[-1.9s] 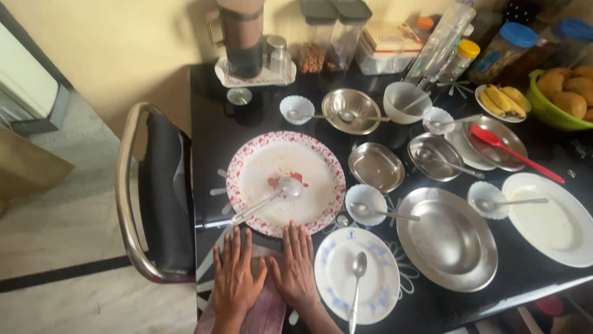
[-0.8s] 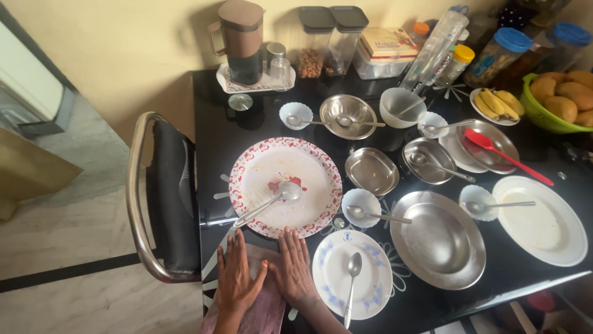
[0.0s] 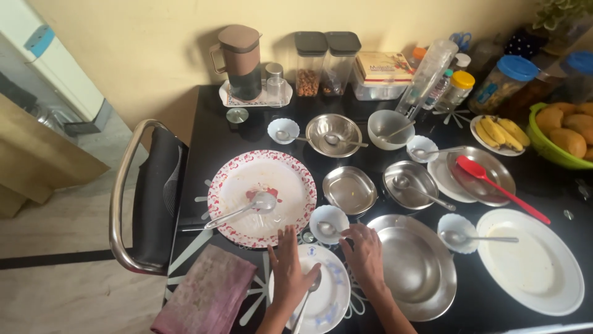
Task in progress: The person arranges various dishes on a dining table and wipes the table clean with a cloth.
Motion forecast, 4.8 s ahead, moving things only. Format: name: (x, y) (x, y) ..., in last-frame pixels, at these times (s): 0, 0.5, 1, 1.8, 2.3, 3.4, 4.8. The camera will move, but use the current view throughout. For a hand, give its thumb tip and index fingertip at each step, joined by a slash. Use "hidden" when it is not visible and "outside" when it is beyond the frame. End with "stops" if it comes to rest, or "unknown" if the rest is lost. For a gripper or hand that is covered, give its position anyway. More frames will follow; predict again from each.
small white scalloped bowl: (329, 225) (329, 225) (326, 227) (325, 227) (363, 226) (411, 242) (396, 255)
steel spoon: (337, 232) (334, 230) (335, 233) (358, 233) (444, 211) (466, 241) (413, 246)
small white scalloped bowl: (458, 233) (458, 233) (458, 233) (458, 233) (458, 233) (450, 240) (397, 249)
steel spoon: (477, 238) (477, 238) (477, 238) (477, 238) (477, 238) (472, 240) (421, 243)
left hand: (319, 265)/(289, 228) (333, 251)/(301, 215) (343, 250)/(306, 210) (343, 245)/(308, 212) (382, 244)/(344, 209) (433, 263)/(397, 220) (406, 286)/(366, 233)
right hand: (342, 242)/(345, 234) (341, 243)/(343, 231) (346, 239)/(345, 237) (374, 244)/(370, 233) (466, 225)/(464, 218) (459, 256)/(470, 221) (408, 276)/(406, 217)

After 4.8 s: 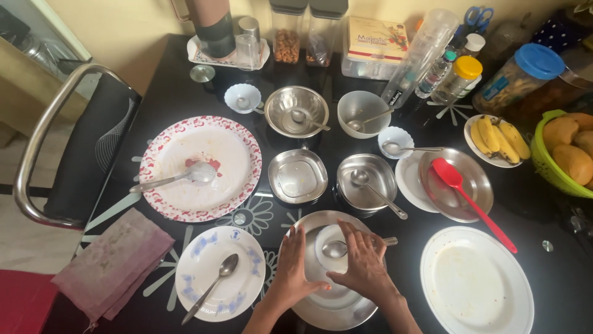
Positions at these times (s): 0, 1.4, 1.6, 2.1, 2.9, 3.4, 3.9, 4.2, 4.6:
square steel dish: (366, 182) (357, 172) (322, 173) (292, 170) (294, 172) stops
small steel ladle: (377, 193) (364, 180) (329, 180) (300, 176) (302, 179) (307, 185) stops
steel spoon: (309, 121) (309, 121) (309, 121) (309, 121) (309, 121) (309, 121) (306, 122) (354, 109) (380, 127)
left hand: (328, 288)/(297, 226) (277, 216)/(271, 196) (274, 212)/(270, 190) (271, 207)/(271, 185) (274, 209)/(274, 188) (268, 193)/(264, 175) (266, 182)/(262, 163) (274, 166)/(269, 150) (350, 134)/(337, 129)
right hand: (329, 279)/(341, 216) (390, 182)/(388, 190) (357, 177)/(355, 179) (325, 170)/(322, 174) (327, 177)/(327, 176) (332, 154)/(336, 154) (322, 127)/(323, 126) (377, 115)/(377, 113) (401, 129)/(403, 128)

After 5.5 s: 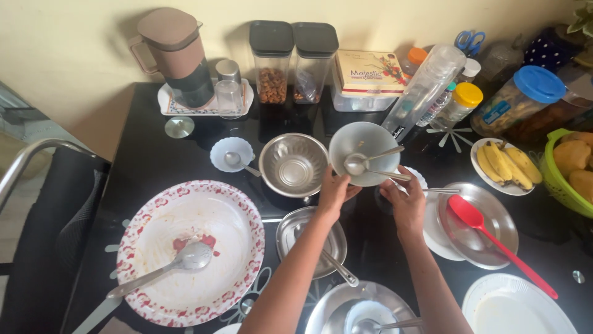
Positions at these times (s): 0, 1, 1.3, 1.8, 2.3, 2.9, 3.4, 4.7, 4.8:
steel spoon: (378, 172) (307, 176) (305, 174) (299, 172) (298, 175) (297, 175) (312, 167) (306, 170) (306, 170)
translucent plastic bowl: (364, 153) (295, 164) stops
small steel spoon: (374, 157) (305, 171) (302, 170) (293, 171) (292, 174) (293, 173) hidden hidden hidden
small white scalloped bowl: (232, 154) (232, 154) (232, 154) (232, 154) (228, 154) (232, 149) (278, 155) (294, 168) (294, 168)
small steel spoon: (242, 164) (242, 164) (242, 164) (242, 164) (239, 166) (244, 163) (286, 172) (304, 181) (304, 181)
left hand: (349, 176)/(342, 163) (280, 178)/(273, 175) (275, 180)/(268, 185) (227, 172)/(233, 178) (219, 167)/(213, 160) (221, 164)/(218, 153) (261, 165)/(264, 152) (312, 195)/(318, 208) (312, 193)/(319, 203)
right hand: (389, 180)/(398, 167) (325, 179)/(329, 169) (329, 175)/(336, 163) (302, 177)/(301, 164) (306, 179)/(299, 168) (307, 173)/(301, 174) (318, 174)/(318, 168) (316, 179)/(312, 170) (316, 179)/(311, 170)

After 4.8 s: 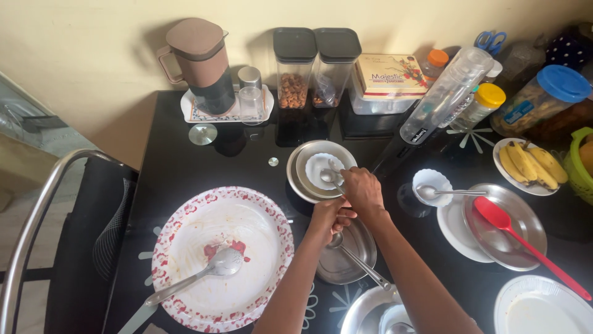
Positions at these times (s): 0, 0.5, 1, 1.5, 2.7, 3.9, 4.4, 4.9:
small steel ladle: (358, 260) (358, 260) (347, 250) (360, 204) (338, 186) stops
large steel serving spoon: (197, 276) (197, 276) (197, 276) (197, 276) (197, 276) (236, 268) (368, 181) (350, 184)
left hand: (344, 195)/(351, 205) (334, 209)/(339, 209) (289, 260)/(295, 253) (281, 278)/(287, 269) (212, 299)/(206, 285) (226, 286)/(221, 274) (237, 275)/(216, 253) (254, 284)/(225, 253)
right hand: (348, 182)/(342, 172) (369, 190)/(368, 183) (354, 267)/(355, 253) (367, 226)/(367, 209) (339, 295)/(340, 285) (235, 284)/(231, 270) (390, 192)/(385, 182) (363, 191)/(359, 180)

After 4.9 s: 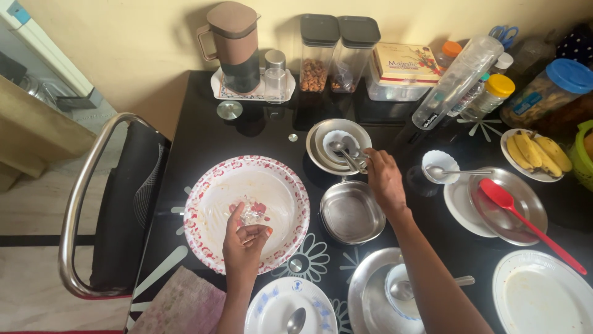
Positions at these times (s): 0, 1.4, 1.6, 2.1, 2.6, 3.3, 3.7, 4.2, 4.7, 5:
small white scalloped bowl: (440, 167) (440, 167) (440, 167) (438, 170) (424, 181) (315, 184) (310, 168) (310, 153) (332, 141) (340, 145)
long steel spoon: (457, 172) (463, 173) (459, 175) (458, 175) (446, 148) (357, 150) hidden hidden hidden hidden
bunch of steel spoons: hidden hidden hidden hidden hidden hidden (346, 151) (349, 155) (383, 142) (390, 154)
left hand: (268, 231)/(244, 204) (433, 188)/(418, 180) (433, 180)/(411, 173) (428, 180)/(417, 168) (411, 193)/(403, 179) (302, 200)/(299, 187) (296, 182)/(294, 170) (297, 165)/(293, 152) (318, 146)/(318, 136) (327, 146)/(331, 138)
right hand: (369, 159)/(367, 150) (483, 180)/(493, 171) (487, 177)/(509, 176) (479, 175)/(472, 174) (481, 161)/(471, 153) (364, 153)/(366, 147) (343, 160)/(368, 147) (349, 168)/(354, 172) (381, 161)/(379, 164) (388, 172)/(386, 172)

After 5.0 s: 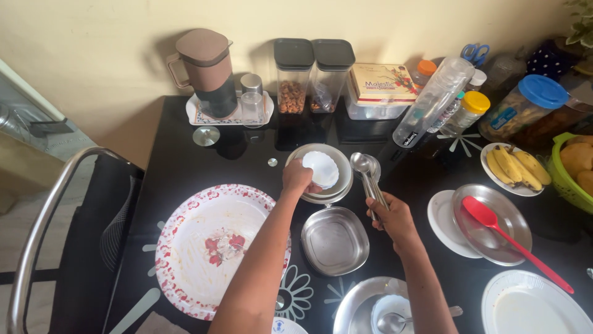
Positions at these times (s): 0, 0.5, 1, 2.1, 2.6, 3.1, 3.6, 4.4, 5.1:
small white scalloped bowl: (393, 316) (393, 316) (393, 316) (393, 316) (393, 316) (393, 316) (395, 322) (441, 316) (433, 322)
steel spoon: (406, 320) (406, 320) (406, 320) (406, 320) (406, 320) (406, 320) (414, 318) (463, 307) (452, 310)
bunch of steel spoons: (370, 180) (362, 181) (329, 177) (328, 186) stops
white plate with blue flowers: (287, 328) (287, 328) (287, 328) outside outside outside outside outside outside
left hand: (307, 172)/(311, 162) (305, 172)/(308, 166) (241, 235)/(244, 223) outside outside outside/(252, 332) outside/(275, 322) outside/(324, 326) outside/(352, 318)
right hand: (368, 199)/(367, 198) (362, 201)/(362, 200) (333, 193)/(337, 186) outside/(310, 325) outside/(306, 330) outside/(418, 326) outside/(422, 326) outside/(473, 320) outside/(460, 322)

